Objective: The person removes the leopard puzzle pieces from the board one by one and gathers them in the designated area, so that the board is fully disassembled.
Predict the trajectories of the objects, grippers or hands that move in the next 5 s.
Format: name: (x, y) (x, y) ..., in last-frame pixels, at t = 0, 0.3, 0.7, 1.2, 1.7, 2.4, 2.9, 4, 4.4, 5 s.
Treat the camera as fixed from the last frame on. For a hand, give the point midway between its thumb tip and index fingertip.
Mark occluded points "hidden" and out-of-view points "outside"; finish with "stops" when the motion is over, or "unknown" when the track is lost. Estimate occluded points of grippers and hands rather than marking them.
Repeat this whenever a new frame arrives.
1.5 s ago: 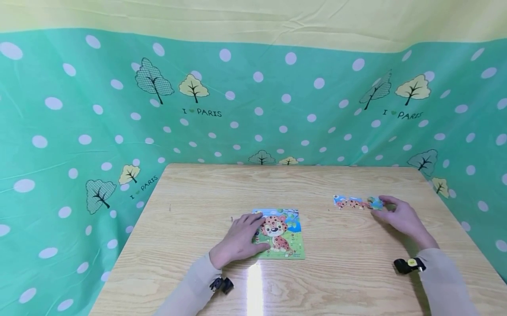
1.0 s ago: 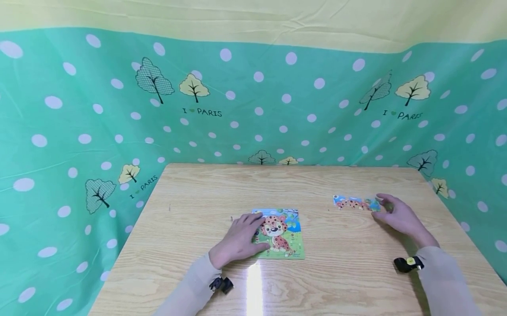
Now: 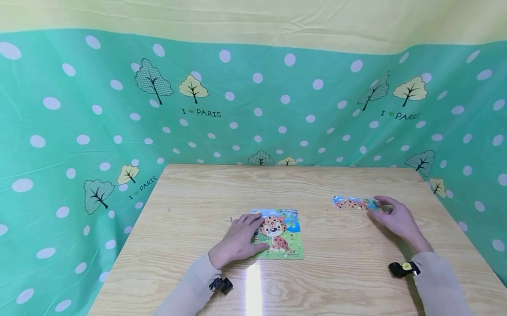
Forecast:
right hand: (371, 204) (364, 204) (350, 206) (335, 210) (320, 215) (292, 224) (277, 226) (258, 231) stops

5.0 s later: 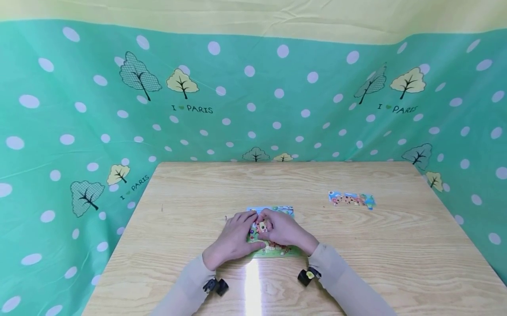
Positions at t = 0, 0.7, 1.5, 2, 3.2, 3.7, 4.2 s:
puzzle piece with leopard cheek: (257, 228) (257, 227) (258, 231) (263, 225) (299, 220) (312, 217) (327, 216)
right hand: (255, 233) (258, 228) (258, 225) (267, 221) (302, 215) (314, 211) (330, 209)

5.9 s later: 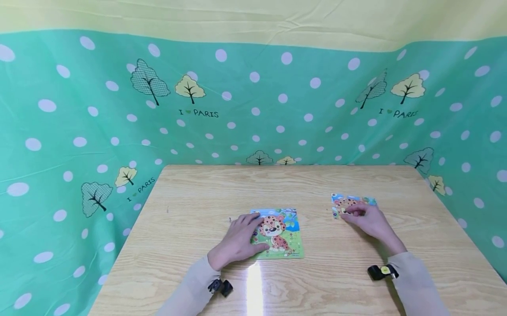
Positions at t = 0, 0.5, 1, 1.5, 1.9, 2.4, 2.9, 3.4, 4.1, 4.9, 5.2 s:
right hand: (343, 215) (344, 214) (341, 207) (323, 215) (315, 218) (304, 221) (288, 222) (271, 230) stops

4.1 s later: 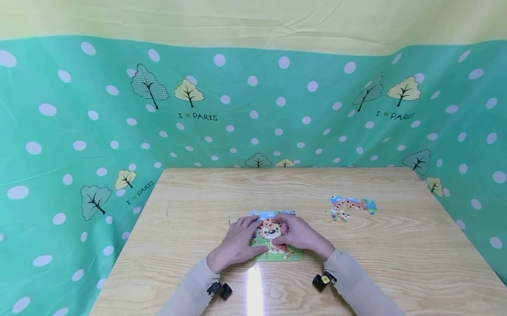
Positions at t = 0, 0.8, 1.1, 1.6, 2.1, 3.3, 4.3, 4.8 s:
puzzle piece with leopard nose: (273, 233) (273, 232) (273, 231) (271, 231) (273, 231) (290, 230) (312, 224) (327, 220)
right hand: (269, 234) (269, 234) (270, 232) (274, 226) (276, 229) (292, 226) (316, 221) (330, 216)

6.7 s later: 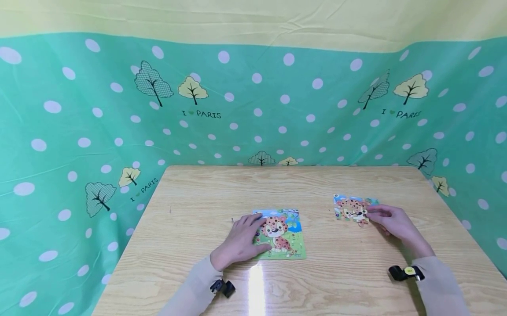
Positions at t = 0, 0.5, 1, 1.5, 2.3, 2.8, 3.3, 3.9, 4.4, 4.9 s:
right hand: (366, 213) (365, 213) (360, 213) (342, 217) (304, 225) (287, 234) (284, 234) (283, 235) (283, 234) (288, 236)

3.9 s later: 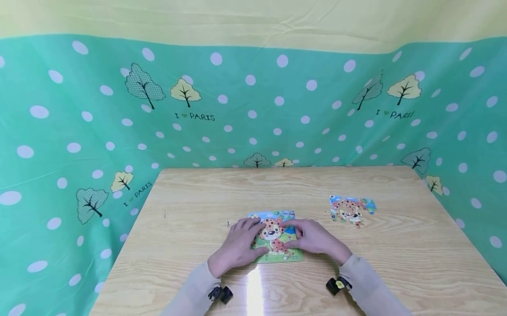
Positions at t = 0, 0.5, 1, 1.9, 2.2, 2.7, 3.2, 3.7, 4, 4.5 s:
right hand: (279, 238) (279, 237) (284, 239) (287, 236) (287, 236) (287, 235) (288, 239) (287, 230) (292, 218) (291, 217)

